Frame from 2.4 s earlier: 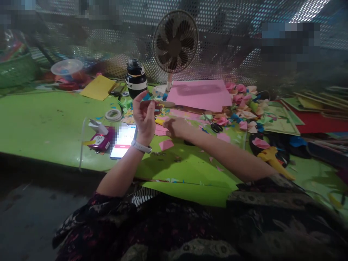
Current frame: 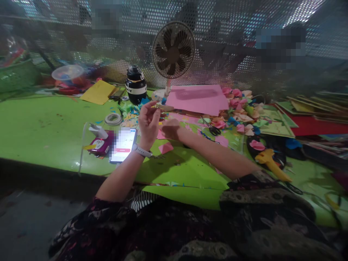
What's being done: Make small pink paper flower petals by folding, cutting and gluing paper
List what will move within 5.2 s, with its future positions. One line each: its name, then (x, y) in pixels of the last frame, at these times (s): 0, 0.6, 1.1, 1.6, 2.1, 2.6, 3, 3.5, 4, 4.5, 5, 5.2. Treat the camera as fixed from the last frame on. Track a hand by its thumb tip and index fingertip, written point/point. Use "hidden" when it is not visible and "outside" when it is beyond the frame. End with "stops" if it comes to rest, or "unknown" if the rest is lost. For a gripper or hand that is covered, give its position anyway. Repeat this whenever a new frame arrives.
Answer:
pink paper rectangle: (161, 134) (167, 135) (182, 133) (187, 134) (186, 135) (186, 137) (185, 136) (185, 136) (185, 135) (187, 134) (184, 132) (184, 136)
left hand: (160, 108)/(157, 103) (170, 112)/(170, 123) (185, 127)/(183, 129) (188, 131)/(188, 133) (194, 142)/(193, 140) (194, 140)/(194, 141) (196, 141)/(194, 142) (195, 140)/(194, 141) (195, 140)/(192, 140) (194, 137)/(190, 138) (191, 137)/(187, 138) (194, 139)/(190, 140)

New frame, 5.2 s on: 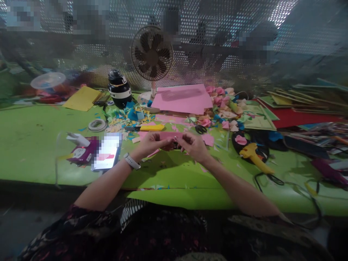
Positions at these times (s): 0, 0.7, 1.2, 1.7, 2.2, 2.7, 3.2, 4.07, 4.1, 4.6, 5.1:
left hand: (174, 139)/(173, 141) (165, 129)/(163, 132) (171, 137)/(162, 141) (175, 143)/(174, 143) (175, 145)/(178, 144) (175, 144)/(178, 144) (175, 144)/(177, 145) (176, 144)/(175, 147) (176, 145)/(175, 148) (175, 146)/(174, 149) (175, 142)/(172, 146)
right hand: (175, 138)/(180, 142) (173, 142)/(175, 149) (176, 145)/(170, 143) (175, 141)/(174, 141) (176, 140)/(175, 140) (175, 141)/(175, 139) (176, 138)/(180, 135) (175, 139)/(181, 146) stops

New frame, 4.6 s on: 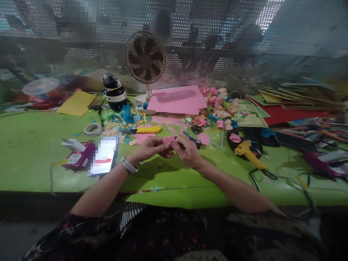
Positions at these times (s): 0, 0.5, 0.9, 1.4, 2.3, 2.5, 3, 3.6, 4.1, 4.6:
pink paper rectangle: (169, 141) (169, 139) (169, 138) (169, 139) (169, 140) (169, 140) (171, 140) (160, 130) stops
left hand: (171, 147)/(170, 150) (171, 143)/(168, 147) (170, 141)/(169, 145) (169, 138)/(166, 143) (172, 146)/(166, 145) (171, 144)/(168, 144) (165, 138)/(164, 140) (164, 131)/(160, 135) stops
right hand: (171, 142)/(177, 149) (172, 140)/(177, 147) (171, 141)/(177, 147) (171, 141)/(176, 147) (172, 140)/(177, 147) (172, 139)/(176, 144) (175, 136)/(175, 141) (200, 122)/(200, 123) (196, 132)/(198, 131) (200, 132)/(201, 130)

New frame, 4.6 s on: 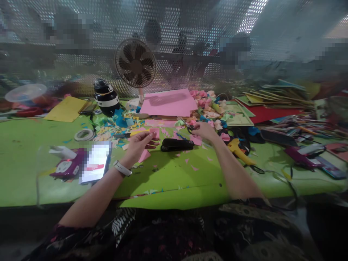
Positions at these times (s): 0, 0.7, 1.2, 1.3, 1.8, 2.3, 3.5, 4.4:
black-handled scissors: (190, 128) (170, 134) (163, 140) (163, 140) (164, 141) (164, 140) (165, 142) (165, 143)
right hand: (192, 133)/(193, 131) (171, 145)/(176, 140) (162, 151)/(170, 146) (162, 151)/(170, 147) (161, 151)/(170, 147) (162, 150)/(171, 148) stops

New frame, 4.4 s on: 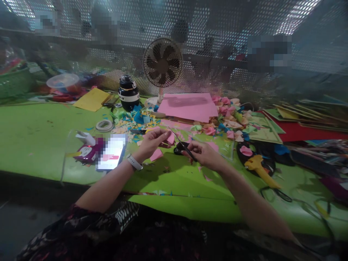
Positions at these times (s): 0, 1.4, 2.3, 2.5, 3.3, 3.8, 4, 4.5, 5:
pink paper rectangle: (171, 138) (166, 134) (176, 146) (178, 145) (174, 152) (167, 142) stops
black-handled scissors: (184, 146) (205, 136) (208, 139) stops
left hand: (171, 133)/(170, 137) (166, 133)/(166, 128) (177, 139)/(172, 136) (179, 143)/(175, 136) (169, 153)/(166, 153) (165, 141)/(162, 143) stops
right hand: (179, 154)/(187, 154) (206, 138)/(208, 139) (177, 148)/(179, 151) (175, 150)/(175, 152) (174, 156)/(180, 159) (213, 139)/(214, 141) (216, 154)/(213, 148) (215, 151)/(213, 149) (215, 150)/(213, 150)

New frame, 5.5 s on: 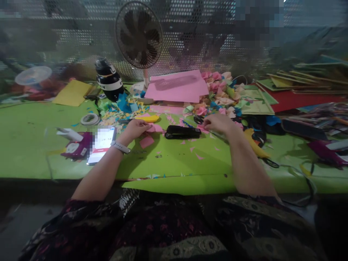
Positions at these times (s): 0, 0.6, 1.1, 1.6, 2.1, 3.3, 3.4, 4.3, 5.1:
small pink paper piece: (204, 128) (201, 125) (201, 108) (166, 129) (164, 129) (168, 130) (166, 131) (162, 132) (166, 125)
left hand: (152, 126)/(150, 129) (153, 126)/(150, 128) (149, 117)/(146, 124) (165, 126)/(165, 131) (163, 127)/(169, 133) (167, 133)/(167, 137) (168, 133)/(168, 137) (166, 136)/(164, 139) (164, 123)/(165, 127)
right hand: (207, 127)/(205, 128) (202, 123)/(210, 125) (201, 107)/(200, 110) (169, 136)/(165, 134) (169, 129)/(171, 131) (174, 122)/(176, 133) (169, 127)/(173, 137) (164, 134)/(172, 140) (167, 127)/(170, 136)

